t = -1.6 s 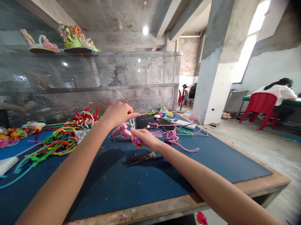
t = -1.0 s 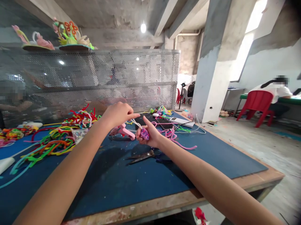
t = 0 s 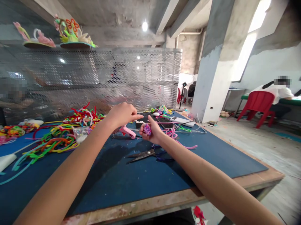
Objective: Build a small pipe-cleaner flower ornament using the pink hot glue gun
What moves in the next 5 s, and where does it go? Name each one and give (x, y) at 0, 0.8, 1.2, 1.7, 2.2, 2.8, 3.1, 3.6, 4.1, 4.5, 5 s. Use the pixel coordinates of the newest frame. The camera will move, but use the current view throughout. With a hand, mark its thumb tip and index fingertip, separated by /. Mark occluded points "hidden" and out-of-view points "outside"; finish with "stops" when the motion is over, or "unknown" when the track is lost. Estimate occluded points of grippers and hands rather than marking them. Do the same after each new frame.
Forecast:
pink-purple pipe-cleaner flower with bead loop: (147, 130) (149, 131) (145, 130) (138, 137) (135, 136) (137, 131) (143, 125) (144, 123) (148, 119) (150, 131) (136, 142)
left hand: (142, 116)/(131, 121) (144, 117)/(133, 121) (142, 115)/(131, 120) (143, 115)/(138, 118) (139, 112)/(138, 113) (143, 113)/(139, 113) (148, 122)/(147, 125) (149, 119)/(148, 122) (147, 121)/(147, 119) (149, 131)/(149, 129) (135, 139)/(135, 138)
right hand: (148, 116)/(143, 128) (149, 116)/(145, 128) (145, 116)/(137, 128) (131, 131)/(131, 138) (132, 129)/(135, 130) (137, 124)/(139, 125) (143, 116)/(142, 119) (144, 115)/(142, 117) (147, 114)/(145, 114) (154, 111)/(151, 111) (159, 127)/(157, 128)

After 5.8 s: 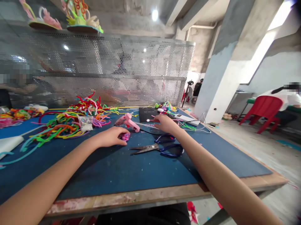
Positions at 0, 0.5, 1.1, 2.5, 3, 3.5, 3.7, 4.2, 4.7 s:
pink-purple pipe-cleaner flower with bead loop: (126, 136) (124, 139) (118, 122) (40, 82) (127, 143) (135, 143) stops
pink hot glue gun: (127, 121) (125, 117) (145, 121) (136, 107) (127, 118) stops
pink tassel: hidden hidden hidden hidden hidden hidden (160, 125) (158, 139) (156, 150)
left hand: (127, 144)/(131, 135) (124, 141)/(126, 139) (120, 128)/(120, 122) (67, 101)/(81, 114) (125, 146)/(128, 144) (134, 134)/(136, 133) (138, 146)/(139, 141) (140, 136)/(140, 124) (140, 136)/(137, 138)
right hand: (155, 125)/(152, 123) (123, 123)/(128, 123) (140, 128)/(136, 124) (130, 112)/(134, 117) (143, 116)/(144, 117) (152, 124)/(152, 125) (155, 119)/(154, 119) (144, 128)/(146, 130) (139, 136)/(141, 139)

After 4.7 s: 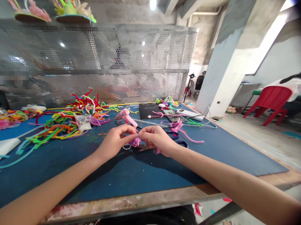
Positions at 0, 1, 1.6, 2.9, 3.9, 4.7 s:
pink-purple pipe-cleaner flower with bead loop: (135, 142) (135, 142) (135, 142) (135, 130) (136, 133) (136, 129)
pink tassel: (157, 150) (148, 138) (148, 141) (141, 143) stops
left hand: (139, 135)/(136, 137) (135, 134)/(137, 135) (134, 134)/(134, 134) (136, 135)/(137, 125) (138, 137)/(141, 128) (137, 135)/(136, 126)
right hand: (137, 135)/(140, 139) (139, 140)/(138, 141) (139, 139)/(139, 142) (143, 131)/(144, 133) stops

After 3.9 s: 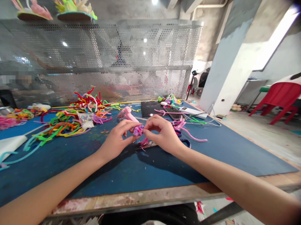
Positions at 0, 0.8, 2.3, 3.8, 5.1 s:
left hand: (139, 135)/(143, 126) (139, 133)/(138, 124) (135, 133)/(139, 128) (137, 135)/(140, 129) (141, 142)/(139, 125)
right hand: (146, 131)/(145, 132) (145, 132)/(145, 133) (142, 134)/(142, 136) (139, 138)/(143, 132) (140, 133)/(145, 131)

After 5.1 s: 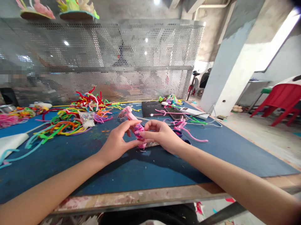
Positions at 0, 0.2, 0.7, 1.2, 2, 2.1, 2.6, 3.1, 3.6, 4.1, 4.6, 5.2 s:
pink-purple pipe-cleaner flower with bead loop: (139, 131) (140, 131) (141, 134) (144, 134) (144, 133) (144, 132) (143, 132) (142, 130) (145, 126) (146, 124) (148, 123) (154, 118)
pink tassel: (142, 145) (142, 146) (141, 147) (141, 148) (143, 154) (143, 152) (141, 149) (136, 147) (137, 147) (141, 148) (149, 143) (162, 137)
left hand: (142, 141)/(140, 124) (141, 140)/(141, 125) (138, 141)/(148, 127) (137, 137)/(144, 132) (138, 135)/(147, 129) (138, 136)/(148, 129) (141, 141)/(146, 123) (140, 132)/(139, 126) (142, 132)/(141, 133) (144, 136)/(147, 136) (138, 129)/(138, 137) (141, 141)/(139, 143)
right hand: (141, 132)/(146, 131) (143, 126)/(145, 129) (139, 137)/(145, 133) (139, 136)/(141, 132) (144, 141)/(138, 134) (143, 138)/(139, 135) (143, 132)/(138, 132) (143, 128)/(138, 129) (143, 127)/(141, 124) (145, 126)/(143, 121) (148, 122)/(144, 119) (153, 116)/(153, 118)

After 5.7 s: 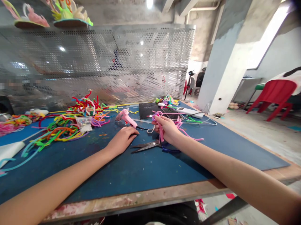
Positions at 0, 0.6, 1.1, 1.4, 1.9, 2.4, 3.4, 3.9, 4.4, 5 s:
left hand: (137, 135)/(139, 136) (141, 130)/(150, 127) (142, 129)/(147, 129) (143, 127)/(147, 129) (142, 128)/(148, 128) (139, 129)/(150, 124) (139, 130)/(152, 126) (142, 127)/(148, 128) (142, 133)/(144, 135) (135, 128)/(131, 126)

